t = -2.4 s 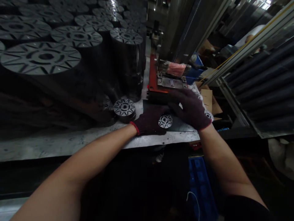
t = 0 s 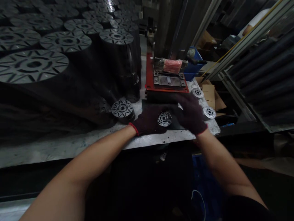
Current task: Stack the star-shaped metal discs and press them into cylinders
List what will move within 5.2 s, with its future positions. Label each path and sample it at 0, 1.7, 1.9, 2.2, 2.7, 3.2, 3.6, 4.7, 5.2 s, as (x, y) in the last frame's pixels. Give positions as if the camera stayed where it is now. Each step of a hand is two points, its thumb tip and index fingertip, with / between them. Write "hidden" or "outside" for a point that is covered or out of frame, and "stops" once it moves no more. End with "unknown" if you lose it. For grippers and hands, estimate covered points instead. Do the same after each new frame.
right hand: (169, 105)/(167, 97) (183, 109)/(176, 110) (177, 112)/(172, 115) (168, 115)/(166, 118) (172, 122)/(167, 118) (168, 92)/(165, 83) (186, 95)/(181, 99) (166, 89)/(163, 79) (172, 109)/(169, 117)

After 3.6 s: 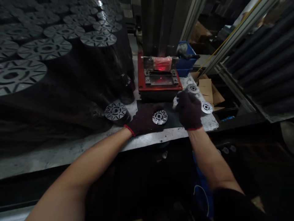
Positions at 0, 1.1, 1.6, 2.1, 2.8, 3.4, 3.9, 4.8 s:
right hand: (179, 91)/(174, 96) (158, 87)/(155, 77) (166, 107)/(164, 115) (160, 93)/(157, 79) (164, 113)/(162, 117) (157, 84)/(156, 77) (171, 111)/(164, 111) (176, 96)/(169, 99)

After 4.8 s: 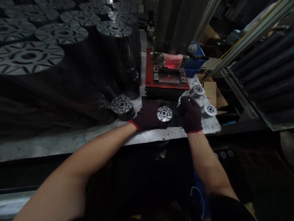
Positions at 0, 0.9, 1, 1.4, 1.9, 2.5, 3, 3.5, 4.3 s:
left hand: (166, 126)/(165, 103) (166, 124)/(167, 100) stops
right hand: (183, 96)/(174, 98) (168, 90)/(167, 76) (165, 83)/(165, 74) (172, 108)/(171, 115) (169, 99)/(167, 91) (171, 109)/(169, 116) (172, 108)/(167, 100) unknown

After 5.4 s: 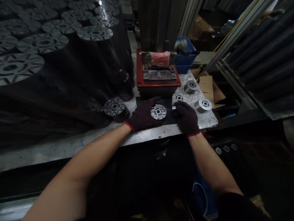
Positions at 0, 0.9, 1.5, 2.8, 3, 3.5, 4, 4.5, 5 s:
left hand: (161, 123)/(160, 98) (161, 121)/(162, 96) (161, 124)/(160, 95) (161, 122)/(160, 97) (161, 122)/(160, 96) (161, 124)/(160, 95) (161, 124)/(160, 97) (161, 123)/(160, 97) (162, 122)/(168, 112)

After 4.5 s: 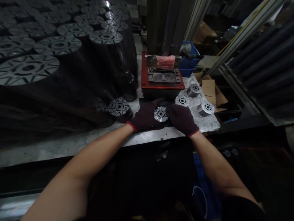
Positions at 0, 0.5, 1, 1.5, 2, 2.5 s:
left hand: (163, 125)/(164, 99) (164, 123)/(171, 114) (164, 126)/(163, 100) (164, 125)/(164, 100) (165, 123)/(163, 100) (166, 117)/(163, 95)
right hand: (167, 108)/(165, 110) (164, 86)/(161, 77) (182, 103)/(179, 104) (167, 109)/(163, 113) (166, 117)/(158, 111) (165, 105)/(166, 102)

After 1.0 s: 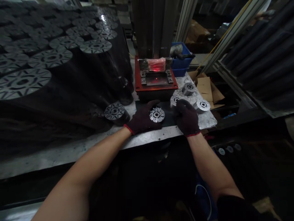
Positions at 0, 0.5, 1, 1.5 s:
left hand: (161, 127)/(158, 101) (161, 125)/(159, 101) (161, 124)/(158, 101) (161, 117)/(156, 97)
right hand: (175, 102)/(174, 104) (162, 109)/(160, 114) (162, 117)/(154, 113) (159, 106)/(160, 103)

